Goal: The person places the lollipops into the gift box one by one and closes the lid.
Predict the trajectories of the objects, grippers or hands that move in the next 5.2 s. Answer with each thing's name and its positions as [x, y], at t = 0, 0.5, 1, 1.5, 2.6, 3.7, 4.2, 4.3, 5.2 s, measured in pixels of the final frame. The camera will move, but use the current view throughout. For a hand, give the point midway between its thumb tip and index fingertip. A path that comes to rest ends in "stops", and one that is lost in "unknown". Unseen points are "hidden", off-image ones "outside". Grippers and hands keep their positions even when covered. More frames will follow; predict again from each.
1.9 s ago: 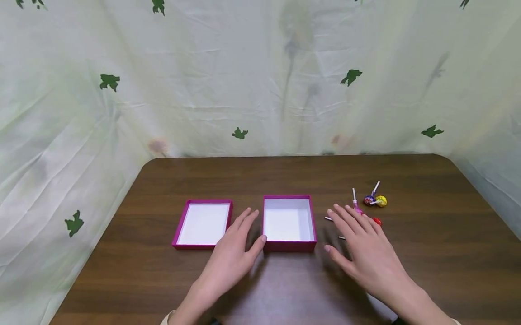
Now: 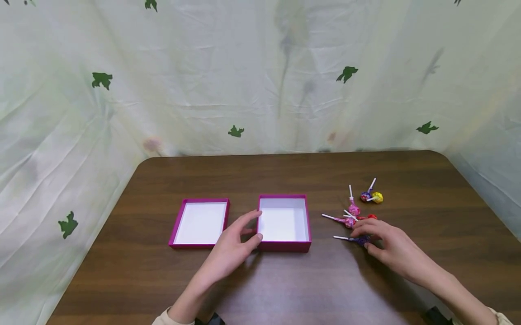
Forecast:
purple lollipop: [361, 240] [359, 243] [358, 247] [355, 244] [342, 238] [339, 234] [331, 227] [330, 225] [313, 221]
right hand: [351, 242] [347, 245] [346, 248] [348, 245] [332, 240] [331, 235] [323, 229] [321, 228] [304, 225]

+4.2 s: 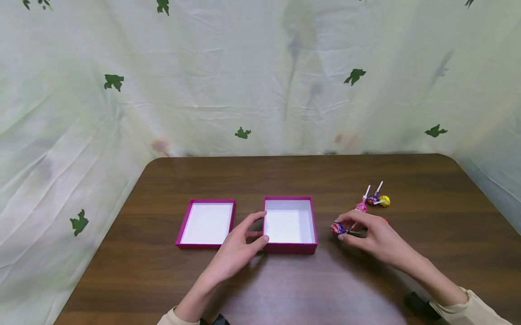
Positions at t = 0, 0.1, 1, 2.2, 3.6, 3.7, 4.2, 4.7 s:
purple lollipop: [339, 229] [337, 227] [321, 222] [278, 215] [271, 215] stops
right hand: [330, 231] [328, 230] [311, 226] [270, 217] [264, 216] [264, 216] [264, 217] [263, 212]

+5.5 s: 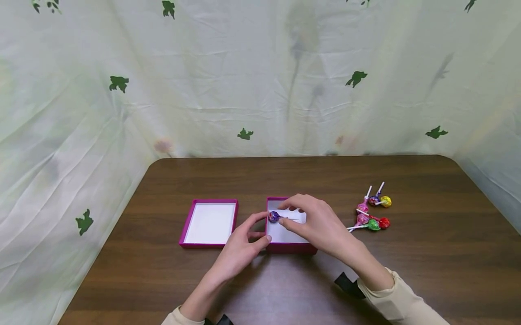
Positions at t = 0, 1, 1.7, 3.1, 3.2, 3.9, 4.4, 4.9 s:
green lollipop: [373, 225] [373, 225] [373, 225] [367, 230] [366, 230] [362, 235] [359, 236] [356, 231]
right hand: [271, 216] [319, 228] [348, 230] [356, 233] [355, 234] [354, 240] [350, 238] [346, 234]

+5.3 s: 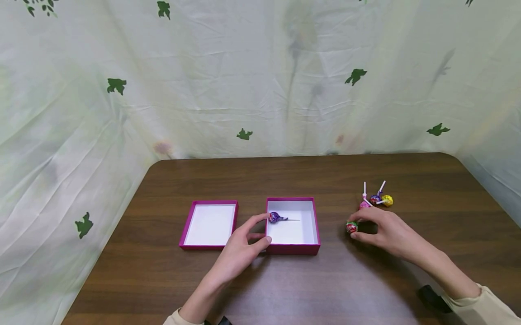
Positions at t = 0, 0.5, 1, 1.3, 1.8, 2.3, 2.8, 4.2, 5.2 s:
green lollipop: [353, 227] [349, 223] [343, 217] [340, 215] [331, 212] [319, 212] [305, 213] [275, 222] [274, 222]
right hand: [343, 230] [338, 225] [332, 220] [329, 219] [320, 214] [308, 214] [296, 216] [268, 225] [268, 221]

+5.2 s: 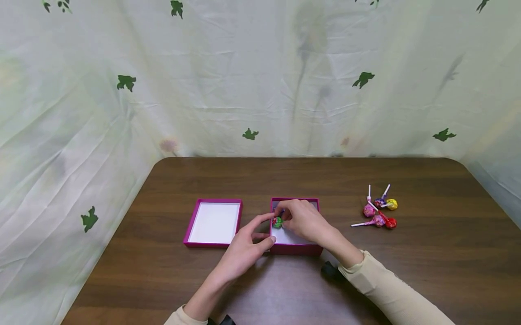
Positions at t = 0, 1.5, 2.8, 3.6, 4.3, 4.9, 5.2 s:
right hand: [273, 221] [281, 220] [332, 226] [354, 218] [360, 220] [360, 223] [356, 225]

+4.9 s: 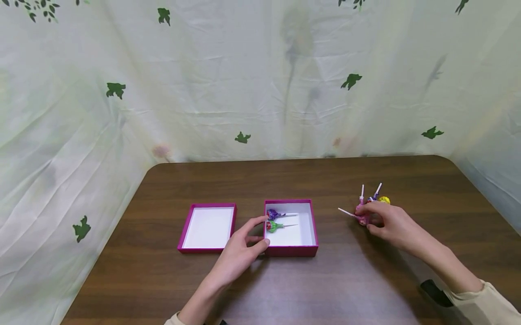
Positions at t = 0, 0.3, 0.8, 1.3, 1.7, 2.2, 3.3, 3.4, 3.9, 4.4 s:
pink lollipop: [364, 220] [360, 222] [355, 226] [352, 228] [351, 227] [347, 224] [321, 215] [318, 215] [300, 214] [286, 227]
right hand: [353, 222] [349, 224] [345, 228] [344, 231] [343, 230] [338, 226] [313, 217] [310, 218] [290, 219] [277, 230]

